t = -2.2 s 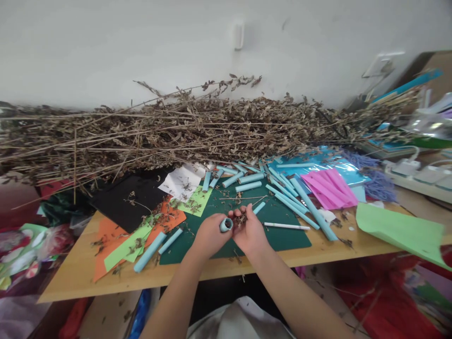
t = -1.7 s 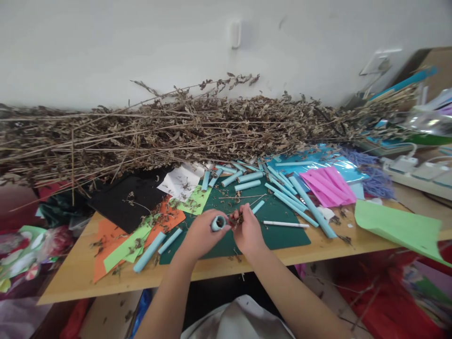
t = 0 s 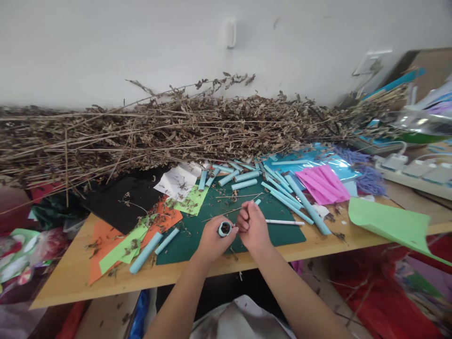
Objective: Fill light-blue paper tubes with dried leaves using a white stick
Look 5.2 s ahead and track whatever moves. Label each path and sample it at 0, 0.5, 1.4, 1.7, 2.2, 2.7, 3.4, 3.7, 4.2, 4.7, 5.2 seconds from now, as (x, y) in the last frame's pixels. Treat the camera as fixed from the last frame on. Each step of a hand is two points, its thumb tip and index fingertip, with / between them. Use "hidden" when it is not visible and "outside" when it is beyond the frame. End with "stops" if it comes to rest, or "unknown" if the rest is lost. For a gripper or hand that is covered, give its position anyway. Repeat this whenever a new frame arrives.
wide light-blue paper tube: (225, 229) (231, 236) (228, 237) (230, 235) (227, 233) (230, 233) (228, 234) (229, 233) (229, 232) (228, 235) (230, 240)
handful of dried leaves: (230, 223) (229, 225) hidden hidden hidden (227, 229) (226, 229) (226, 229) (226, 229) (224, 231) hidden
left hand: (235, 229)/(234, 231) (239, 238)/(234, 238) (239, 239)/(238, 236) (239, 238)/(235, 237) (239, 237)/(233, 235) (238, 238)/(236, 235) (239, 239)/(233, 236) (241, 240)/(236, 234) (238, 238)/(234, 235) (237, 239)/(232, 237) (238, 243)/(238, 239)
right hand: (250, 200)/(245, 207) (228, 226)/(229, 219) (231, 236)/(222, 233) (231, 231)/(224, 230) (228, 238)/(226, 238) (235, 231)/(225, 227) (231, 235)/(227, 237) (231, 240)/(228, 241) (239, 231)/(231, 228) (234, 242)/(225, 234) (226, 251)/(228, 244)

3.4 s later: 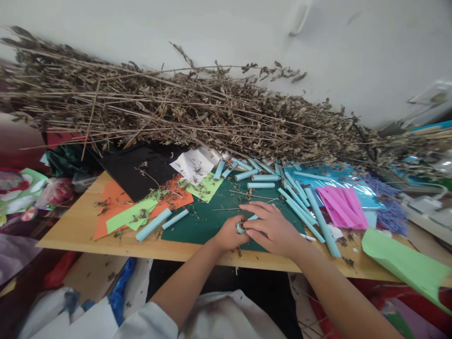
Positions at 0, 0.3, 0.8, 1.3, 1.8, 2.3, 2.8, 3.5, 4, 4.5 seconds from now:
right hand: (249, 230)/(244, 231) (247, 235)/(244, 235) (258, 229)/(250, 224) (251, 238)/(242, 227) (242, 245)/(242, 238) (251, 237)/(243, 231) (249, 240)/(242, 232) (256, 230)/(246, 228) (256, 237)/(244, 229) (246, 242)/(246, 238)

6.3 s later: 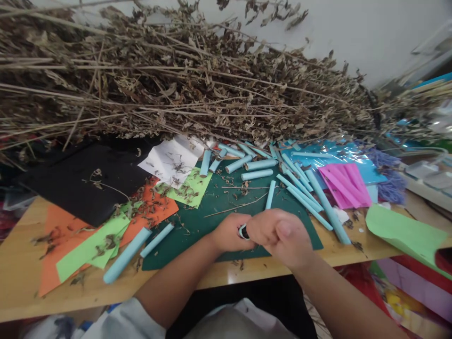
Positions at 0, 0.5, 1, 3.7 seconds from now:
right hand: (289, 231)/(284, 255) (296, 221)/(290, 246) (291, 237)/(285, 258) (264, 211)/(265, 235)

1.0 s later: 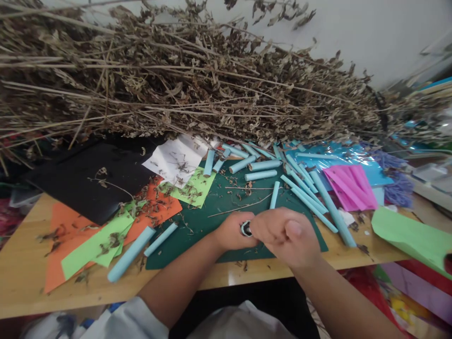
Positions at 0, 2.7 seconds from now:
right hand: (303, 238)/(295, 260) (274, 211)/(273, 236)

